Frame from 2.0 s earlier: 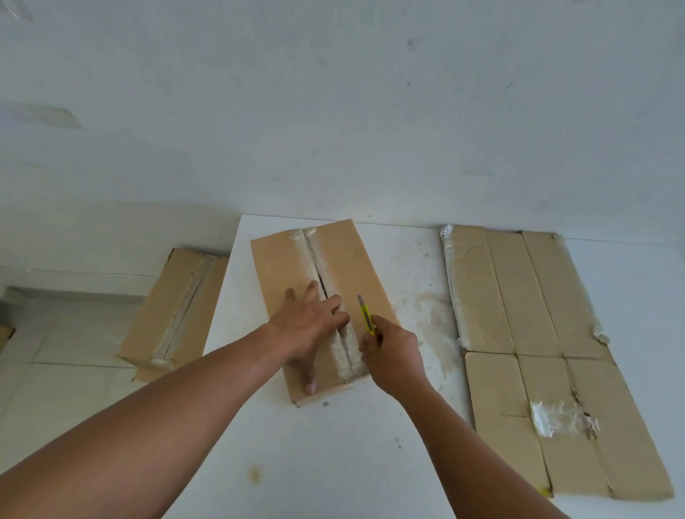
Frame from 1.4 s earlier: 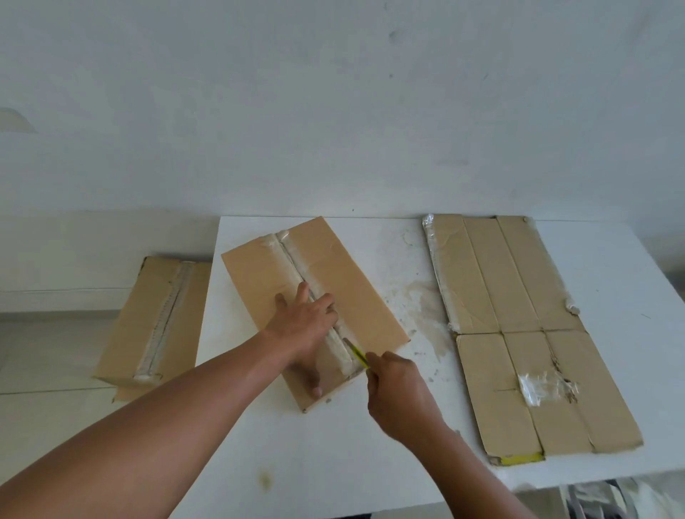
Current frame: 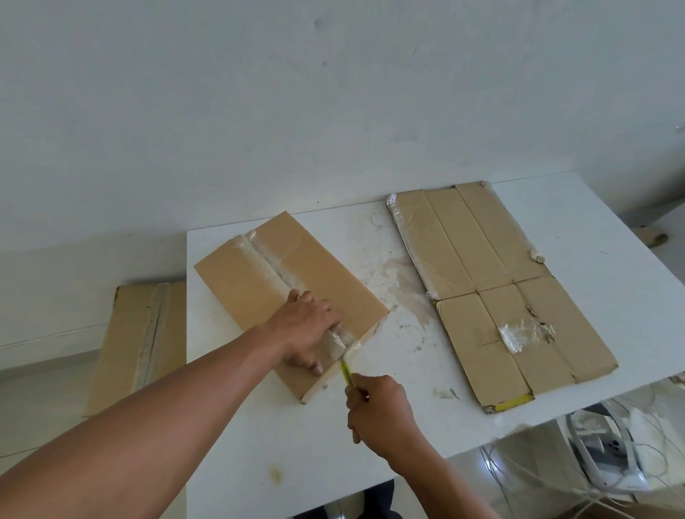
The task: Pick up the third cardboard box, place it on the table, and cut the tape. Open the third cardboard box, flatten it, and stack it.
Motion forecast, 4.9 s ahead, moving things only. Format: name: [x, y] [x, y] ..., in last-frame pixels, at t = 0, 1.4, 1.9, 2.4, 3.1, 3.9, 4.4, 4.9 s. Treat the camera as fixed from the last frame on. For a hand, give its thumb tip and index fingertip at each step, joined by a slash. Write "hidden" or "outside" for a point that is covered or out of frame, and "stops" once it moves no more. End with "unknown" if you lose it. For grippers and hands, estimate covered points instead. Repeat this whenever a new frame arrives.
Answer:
cardboard box with dark printed interior: [292, 301] [299, 304] [304, 304] [309, 306] [287, 311] [194, 339] [187, 343] [205, 336]
yellow utility knife: [350, 379] [367, 351] [424, 364] [422, 379] stops
left hand: [328, 370]/[331, 330] [334, 337]/[381, 300] [322, 325]/[345, 289] [325, 335]/[270, 276] [228, 379]/[203, 355] [165, 346]/[185, 332] [43, 255]/[106, 254] [224, 270]/[205, 247]
right hand: [359, 396]/[347, 408] [395, 372]/[374, 351] [428, 371]/[423, 360] [350, 356]/[363, 287] [395, 286]/[371, 305] [176, 432]/[188, 358] [166, 461]/[205, 374] [275, 311]/[266, 293]

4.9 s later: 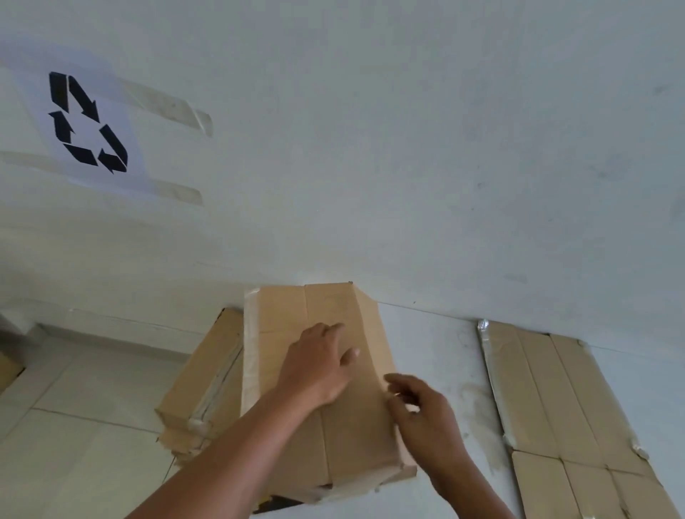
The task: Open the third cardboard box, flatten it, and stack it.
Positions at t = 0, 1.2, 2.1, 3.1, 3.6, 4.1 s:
cardboard box with dark printed interior: [321, 391] [363, 384] [337, 395] [315, 431] [374, 437] [560, 457]
left hand: [355, 341]/[342, 315] [365, 318]/[365, 317] [363, 373]/[347, 338] [281, 400]/[253, 386] [317, 392]/[311, 389] [491, 411]/[487, 405]
right hand: [387, 395]/[384, 375] [388, 363]/[372, 362] [401, 365]/[401, 376] [353, 427]/[400, 430] [436, 425]/[444, 436] [624, 446]/[634, 447]

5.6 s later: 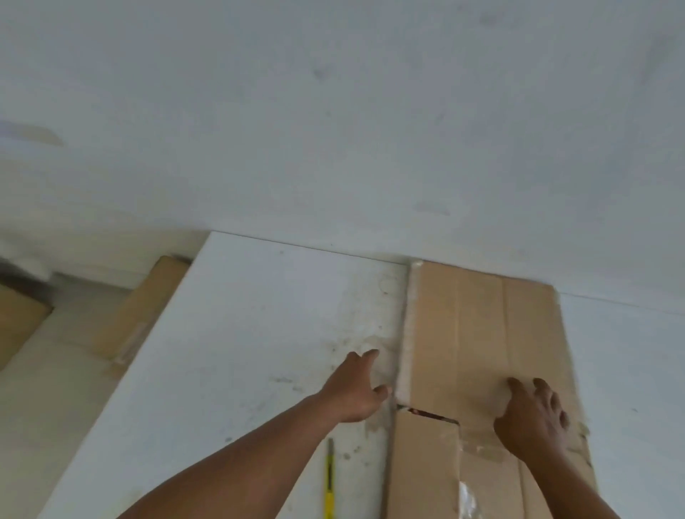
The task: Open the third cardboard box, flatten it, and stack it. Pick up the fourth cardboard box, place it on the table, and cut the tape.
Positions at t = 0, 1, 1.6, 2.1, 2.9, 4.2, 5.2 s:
yellow utility knife: [330, 487] [330, 487] [330, 487] [330, 487] [330, 487] [244, 304] [244, 306]
cardboard box with torn corrugated seam: [142, 312] [147, 315] [106, 298] [57, 265] [230, 370] [237, 373] [237, 375]
left hand: [390, 382]/[375, 345] [97, 326]/[90, 317] [55, 318]/[68, 324] outside/[38, 321] [169, 414]/[174, 392] [205, 329]/[200, 316] [205, 328]/[220, 290]
right hand: [503, 419]/[512, 381] [144, 339]/[169, 342] [92, 316]/[119, 321] [24, 296]/[94, 286] [324, 444]/[319, 456] [224, 323]/[233, 297] [222, 342]/[231, 314]

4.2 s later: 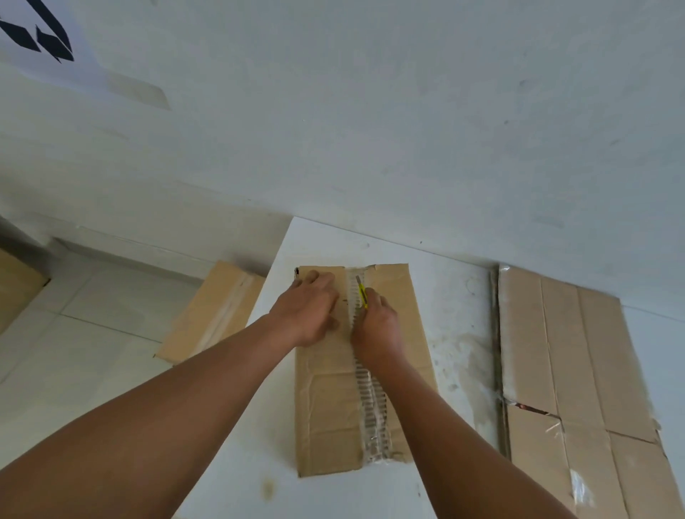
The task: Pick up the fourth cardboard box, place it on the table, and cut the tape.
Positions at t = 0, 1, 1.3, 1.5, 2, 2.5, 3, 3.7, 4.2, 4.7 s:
yellow utility knife: [364, 297] [356, 298] [361, 327] [364, 327] [366, 365] [378, 435] [394, 491] [397, 518] [399, 511] [406, 508]
cardboard box with torn corrugated seam: [362, 366] [357, 366] [360, 366] [356, 365] [358, 369] [366, 373] [366, 375] [368, 380] [371, 385] [376, 389]
left hand: [339, 322]/[327, 308] [336, 321]/[342, 282] [334, 322]/[342, 285] [343, 410]/[349, 326] [343, 464]/[337, 341] [349, 487]/[366, 373] [348, 494]/[383, 433] [376, 467]/[389, 445] [376, 459]/[378, 454] [384, 454]/[390, 456]
right hand: [365, 317]/[365, 291] [361, 336]/[361, 308] [371, 361]/[365, 343] [369, 357]/[366, 337] [372, 387]/[370, 384] [387, 462]/[382, 450] [417, 518]/[405, 511] outside/[388, 509] outside/[403, 472] outside/[405, 481]

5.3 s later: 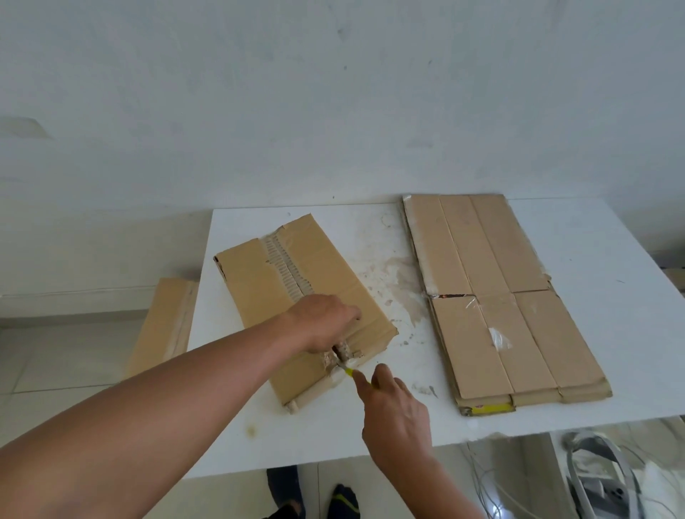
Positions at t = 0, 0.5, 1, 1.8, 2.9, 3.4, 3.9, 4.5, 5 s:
yellow utility knife: [352, 373] [359, 364] [387, 346] [354, 313] [365, 248] [368, 220] [372, 253] [359, 290] [368, 305]
cardboard box with torn corrugated seam: [304, 307] [303, 308] [300, 306] [289, 292] [309, 264] [326, 253] stops
left hand: [339, 335]/[357, 313] [329, 329]/[377, 315] [332, 332]/[373, 316] [259, 294]/[244, 269] [285, 296]/[293, 282] [347, 289]/[338, 260] [349, 292]/[335, 264] stops
right hand: [380, 403]/[358, 361] [396, 409]/[367, 377] [424, 381]/[392, 352] [310, 345]/[344, 335] [343, 277]/[365, 266] [362, 248]/[374, 232] [384, 259]/[382, 264] [376, 306]/[371, 305] [389, 323]/[375, 310]

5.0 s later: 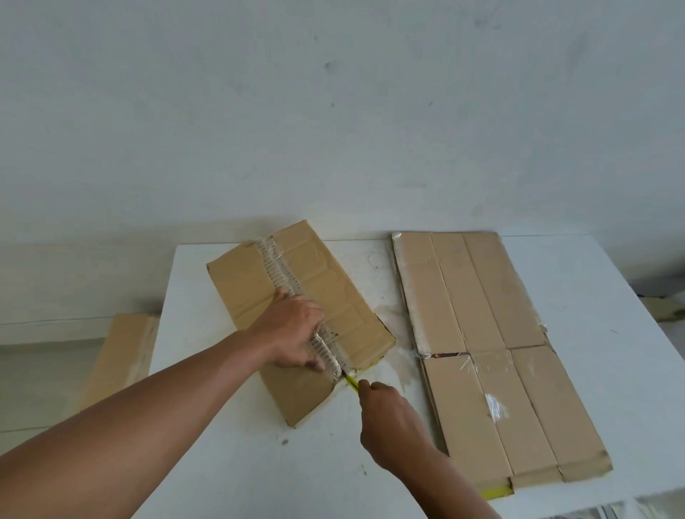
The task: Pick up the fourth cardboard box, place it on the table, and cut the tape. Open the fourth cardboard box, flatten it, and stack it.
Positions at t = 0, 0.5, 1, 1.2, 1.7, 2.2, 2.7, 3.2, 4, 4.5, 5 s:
yellow utility knife: [354, 384] [353, 405] [353, 396] [356, 397] [363, 391] [369, 384] [363, 378] [363, 382] [388, 422] [398, 433] [398, 433]
left hand: [329, 366]/[313, 331] [329, 364]/[328, 350] [327, 329]/[306, 335] [323, 328]/[361, 309] [317, 339]/[383, 328] [316, 346]/[379, 329] [315, 346]/[379, 329] [315, 345]/[380, 329] [341, 342]/[349, 322] [361, 353]/[318, 296] [260, 378]/[246, 318]
right hand: [379, 411]/[362, 390] [359, 421]/[354, 444] [375, 427]/[357, 392] [381, 412]/[359, 378] [388, 452]/[372, 408] [393, 428]/[378, 395] [383, 420]/[370, 391] [388, 437]/[368, 400] [387, 411]/[390, 411] [372, 359]/[383, 314] [385, 319]/[403, 352]

